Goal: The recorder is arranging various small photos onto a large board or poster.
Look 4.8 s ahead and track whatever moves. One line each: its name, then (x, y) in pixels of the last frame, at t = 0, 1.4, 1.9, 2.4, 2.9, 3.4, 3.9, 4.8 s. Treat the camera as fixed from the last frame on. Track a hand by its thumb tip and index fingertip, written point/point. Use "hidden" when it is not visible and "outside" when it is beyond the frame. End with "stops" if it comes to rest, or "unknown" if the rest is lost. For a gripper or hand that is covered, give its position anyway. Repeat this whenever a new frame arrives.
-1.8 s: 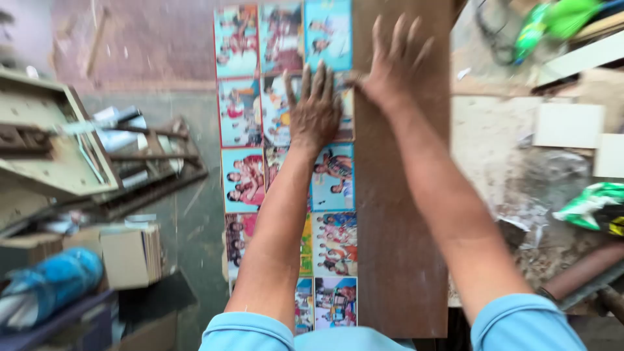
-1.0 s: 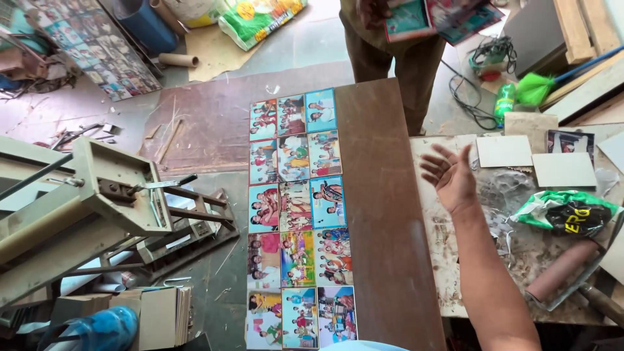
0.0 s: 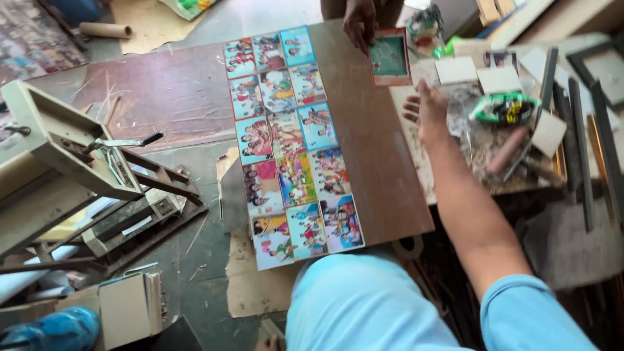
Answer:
red-bordered photo of a green cake: (389, 57) (376, 219) stops
left hand: (279, 332)/(276, 337) (360, 241)/(353, 212) (361, 240)/(355, 210) (362, 242)/(355, 210) (363, 248)/(355, 210) (366, 248)/(356, 207) (367, 248)/(354, 207) (367, 253)/(354, 205)
right hand: (421, 82)/(414, 88) (392, 235)/(393, 238) (390, 236)/(391, 239) (385, 238)/(388, 243) (384, 238)/(388, 243) (383, 238)/(388, 243) (382, 238)/(386, 242) (385, 241)/(393, 248)

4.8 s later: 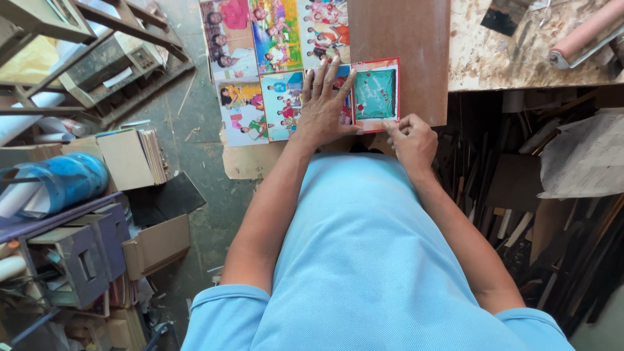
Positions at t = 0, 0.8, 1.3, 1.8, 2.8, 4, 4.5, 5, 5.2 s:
red-bordered photo of a green cake: (375, 95) (375, 95) (379, 90) (404, 88) stops
gray photo with red figure and lettering: hidden hidden hidden hidden outside (409, 3) (408, 5) (406, 11) (402, 14)
left hand: (361, 135)/(354, 70) (366, 126)/(355, 69) (370, 94)/(370, 57) (401, 93)/(417, 55) (394, 69)/(391, 33) (382, 42)/outside (383, 45)/outside (383, 47)/outside (383, 53)/outside
right hand: (386, 122)/(395, 131) (390, 123)/(391, 138) (394, 122)/(417, 150) outside outside (414, 37)/(418, 39) (414, 39)/(417, 41) (420, 33)/(424, 35) (420, 31)/(422, 32)

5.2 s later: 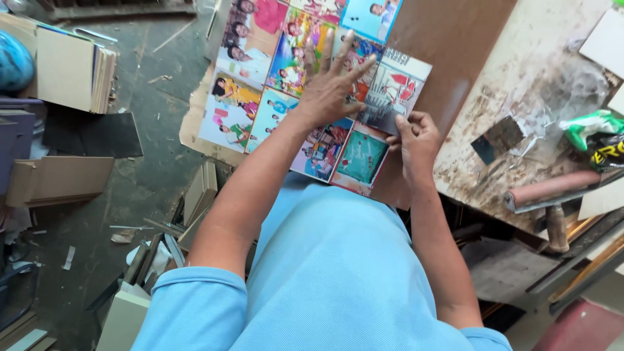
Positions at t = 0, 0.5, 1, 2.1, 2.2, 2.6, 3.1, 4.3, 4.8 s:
gray photo with red figure and lettering: (393, 92) (405, 96) (402, 95) (400, 90) (399, 91) (400, 93) (403, 93) (403, 94) (396, 97)
left hand: (363, 114)/(375, 59) (370, 116)/(384, 67) (371, 110)/(378, 68) (371, 104)/(377, 61) (371, 106)/(378, 63) (372, 108)/(379, 65) (373, 113)/(382, 57) (362, 112)/(377, 61) (361, 116)/(374, 62)
right hand: (399, 116)/(401, 116) (410, 123)/(412, 124) (409, 119)/(412, 123) (409, 115)/(409, 118) (409, 115)/(409, 119) (408, 116)/(408, 119) (412, 115)/(411, 119) (410, 119)/(409, 122) (404, 121)/(402, 123)

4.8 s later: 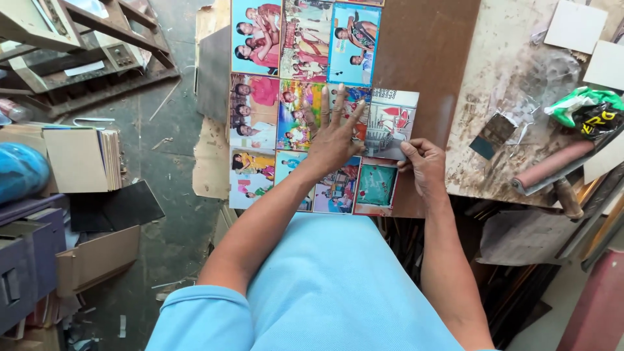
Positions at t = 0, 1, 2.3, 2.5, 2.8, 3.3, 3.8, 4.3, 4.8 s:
gray photo with red figure and lettering: (391, 124) outside (413, 11) (415, 11) (416, 12) (414, 17) (416, 17) (414, 20) (418, 25)
left hand: (365, 151)/(364, 103) (355, 115)/(351, 77) unknown
right hand: (405, 144)/(404, 146) (417, 24)/(419, 27) (420, 37)/(420, 39) (423, 37)/(422, 40) (423, 38)/(423, 40) (422, 41)/(422, 44) (424, 42)/(425, 45) (425, 44)/(425, 47) (428, 47)/(428, 49)

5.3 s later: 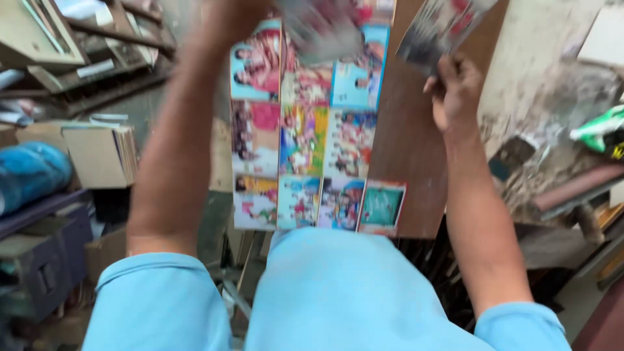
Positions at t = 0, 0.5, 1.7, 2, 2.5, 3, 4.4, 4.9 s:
gray photo with red figure and lettering: (447, 24) (496, 68) outside outside outside outside outside outside
red-bordered family photo: (324, 24) (410, 143) (396, 124) stops
left hand: (301, 15)/(303, 9) (410, 120)/(422, 97) outside outside outside outside outside outside
right hand: (446, 62)/(446, 63) (490, 95)/(488, 99) outside outside outside outside outside outside

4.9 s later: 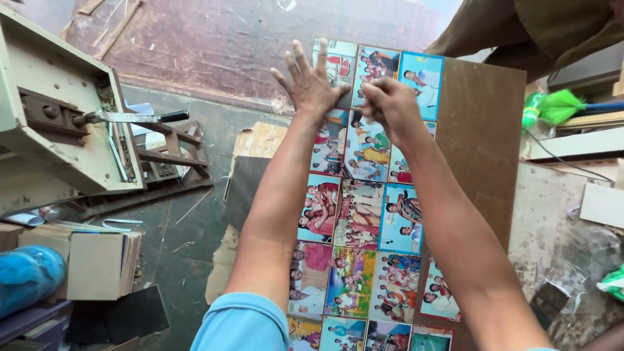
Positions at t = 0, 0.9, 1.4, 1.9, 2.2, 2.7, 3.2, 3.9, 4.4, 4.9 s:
gray photo with red figure and lettering: (334, 72) (321, 70) hidden hidden hidden hidden hidden hidden hidden hidden
red-bordered family photo: (440, 292) (440, 292) (440, 292) (445, 327) (443, 333) (460, 340) (445, 342) (441, 341) stops
left hand: (349, 91)/(322, 41) (355, 105)/(338, 90) (374, 253)/(372, 228) (407, 325)/(417, 302) (404, 326)/(415, 304) (394, 321)/(407, 309) (400, 331)/(411, 319) (403, 334)/(410, 319) (402, 334)/(408, 319) (405, 345)/(412, 322)
right hand: (366, 91)/(365, 97) (476, 172)/(467, 170) (506, 223)/(494, 219) (458, 306)/(462, 302) (443, 318)/(451, 312) (454, 331)/(456, 328) (442, 333)/(444, 330) (439, 331)/(443, 325) (438, 331)/(442, 322) (434, 331)/(445, 331)

